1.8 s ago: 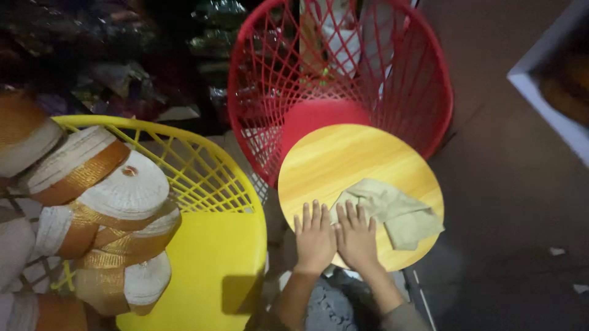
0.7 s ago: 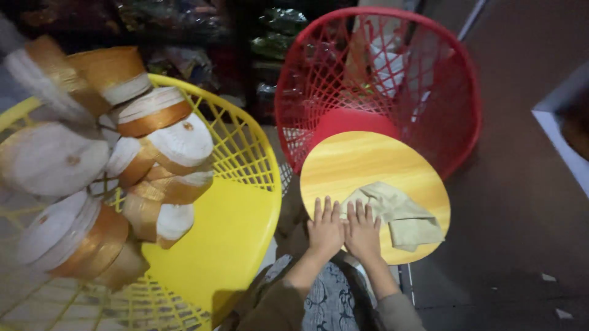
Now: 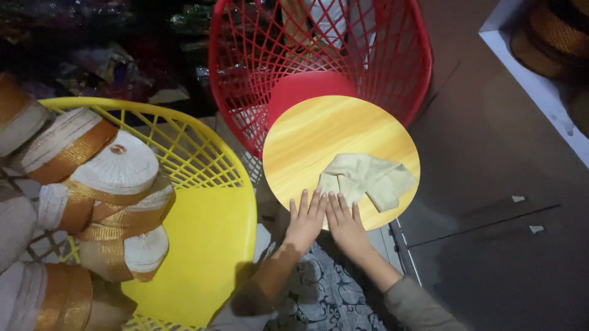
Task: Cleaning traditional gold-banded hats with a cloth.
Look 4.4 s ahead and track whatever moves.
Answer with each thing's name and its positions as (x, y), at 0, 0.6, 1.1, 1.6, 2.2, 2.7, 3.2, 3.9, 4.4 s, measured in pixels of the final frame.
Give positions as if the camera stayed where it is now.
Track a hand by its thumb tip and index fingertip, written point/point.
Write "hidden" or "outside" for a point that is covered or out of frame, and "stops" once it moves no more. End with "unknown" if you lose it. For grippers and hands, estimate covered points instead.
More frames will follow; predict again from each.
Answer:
white hat with gold band: (29, 299) (29, 299) (29, 299) (29, 299) (29, 299) (24, 307) (17, 313) (20, 321) (30, 314)
left hand: (318, 215)/(323, 195) (317, 234)/(315, 215) (313, 248)/(314, 223) (238, 258)/(226, 232) (83, 315)/(63, 292) (67, 318)/(59, 292) (78, 314)/(59, 294) (69, 314)/(48, 303) (94, 312)/(76, 292)
right hand: (333, 222)/(329, 198) (334, 244)/(325, 220) (329, 264)/(320, 228) (249, 273)/(233, 232) (116, 322)/(84, 292) (99, 321)/(83, 288) (107, 317)/(83, 287) (113, 322)/(94, 291) (124, 304)/(111, 275)

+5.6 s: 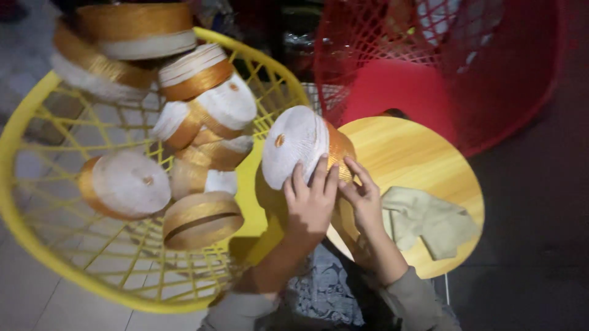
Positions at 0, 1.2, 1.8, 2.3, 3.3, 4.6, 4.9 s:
pale beige cloth: (428, 219) (428, 219) (428, 219) (428, 219) (441, 196) (418, 207) (399, 205)
white hat with gold band: (299, 149) (387, 153) (386, 168) (421, 163) stops
tan hat with gold band: (341, 161) (393, 165) (425, 163) (390, 148) (363, 135) (372, 166) (355, 163)
left hand: (333, 185)/(332, 164) (356, 198)/(339, 161) (346, 191)/(326, 161) (358, 185)/(361, 176) (377, 184)/(362, 174) (387, 227)/(396, 207) (381, 224)/(372, 212)
right hand: (340, 184)/(346, 160) (390, 205)/(418, 170) (418, 219)/(418, 191) (440, 199)/(454, 177) (470, 193)/(471, 184) (416, 205)/(426, 173) (402, 216)/(404, 195)

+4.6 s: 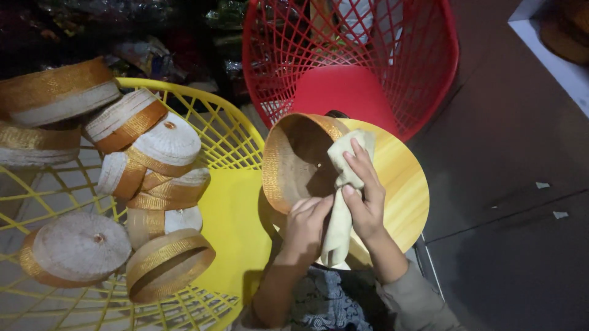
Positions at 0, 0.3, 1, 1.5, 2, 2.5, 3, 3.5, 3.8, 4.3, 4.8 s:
pale beige cloth: (346, 188) (327, 192) (338, 199) (347, 189) (349, 182) (363, 190) (369, 193) (380, 196) (384, 187) (428, 195) (489, 202)
tan hat with gold band: (304, 164) (293, 166) (331, 187) (331, 195) (336, 213) (335, 217) (335, 212) (340, 210) (350, 191) (354, 191) (366, 203)
left hand: (333, 217)/(335, 196) (331, 216)/(322, 208) (344, 234)/(351, 212) (343, 235)/(351, 207) (347, 244)/(353, 231) (347, 223)/(346, 188) (353, 231)/(354, 201) (353, 248)/(364, 218) (357, 231)/(360, 195) (364, 231)/(370, 198) (379, 234)/(379, 200)
right hand: (347, 188)/(346, 156) (341, 202)/(336, 181) (355, 178)/(362, 148) (355, 214)/(352, 193) (348, 222)/(341, 201) (356, 219)/(349, 199) (360, 223)/(354, 203) (387, 201)/(383, 185) (372, 219)/(366, 202) (374, 224)/(367, 207) (395, 218)/(390, 202)

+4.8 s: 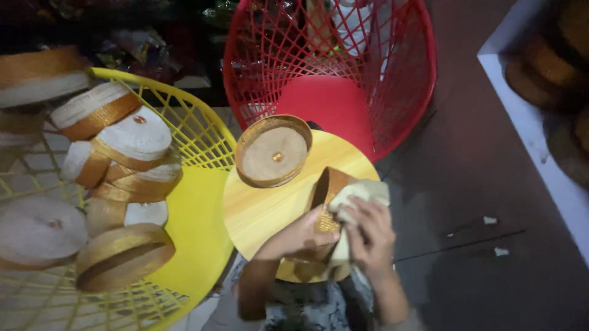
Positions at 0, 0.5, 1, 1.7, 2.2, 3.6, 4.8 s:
pale beige cloth: (357, 210) (369, 201) (366, 213) (321, 216) (314, 221) (312, 217) (307, 224)
tan hat with gold band: (329, 207) (336, 197) (332, 210) (294, 219) (296, 210) (296, 214) (288, 221)
left hand: (337, 238)/(342, 205) (350, 232)/(354, 212) (353, 233)/(355, 204) (310, 238)/(318, 208) (307, 243)/(318, 217) (304, 233)/(309, 201) (297, 242)/(294, 205)
right hand: (351, 224)/(346, 207) (372, 194)/(367, 180) (370, 207)/(368, 191) (311, 228)/(305, 209) (318, 212)/(317, 194) (301, 236)/(296, 219) (299, 233)/(294, 218)

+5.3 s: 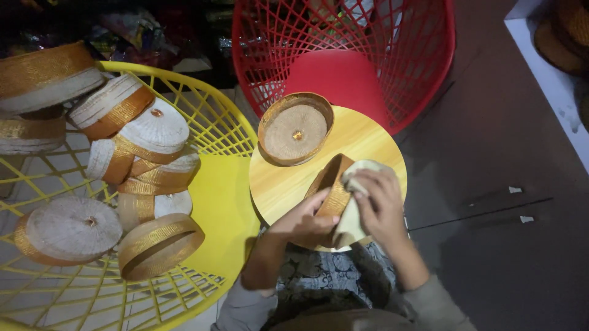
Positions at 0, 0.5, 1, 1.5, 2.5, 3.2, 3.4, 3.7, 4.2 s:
pale beige cloth: (359, 198) (376, 191) (369, 201) (370, 200) (361, 196) (361, 201) (366, 204) (361, 210) (341, 250)
tan hat with gold band: (330, 197) (337, 191) (331, 197) (336, 192) (334, 203) (334, 207) (337, 206) (336, 204) (323, 214)
left hand: (337, 221)/(348, 193) (340, 230)/(351, 203) (339, 236)/(345, 204) (338, 229)/(346, 199) (338, 225)/(347, 197) (339, 222)/(342, 190) (335, 228)/(341, 193) (335, 225)/(330, 192) (317, 237)/(297, 205)
right hand: (356, 193)/(354, 178) (380, 182)/(378, 167) (370, 192)/(368, 178) (370, 194)/(368, 179) (346, 210)/(340, 194) (359, 202)/(354, 187) (368, 195)/(365, 181) (356, 216)/(353, 199) (340, 253)/(336, 238)

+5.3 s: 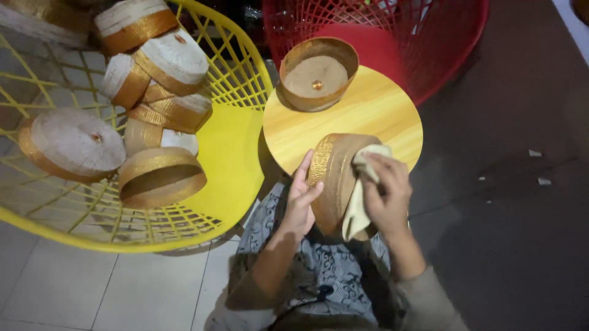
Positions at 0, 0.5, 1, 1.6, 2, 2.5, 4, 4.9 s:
pale beige cloth: (364, 186) (378, 159) (375, 151) (365, 138) (350, 151) (349, 160) (370, 159) (382, 171)
tan hat with gold band: (339, 179) (346, 153) (344, 147) (335, 148) (325, 144) (326, 155) (342, 160) (352, 156)
left hand: (324, 185)/(314, 151) (326, 163)/(320, 148) (336, 166)/(317, 143) (342, 168)/(314, 138) (323, 166)/(301, 138) (314, 178)/(299, 148) (330, 184)/(314, 154) (334, 179)/(317, 154)
right hand: (367, 177)/(365, 157) (354, 173)/(351, 152) (360, 158)/(356, 140) (360, 133)/(356, 117) (337, 167)/(327, 149) (331, 162)/(330, 145) (349, 161)/(341, 143) (363, 189)/(355, 171)

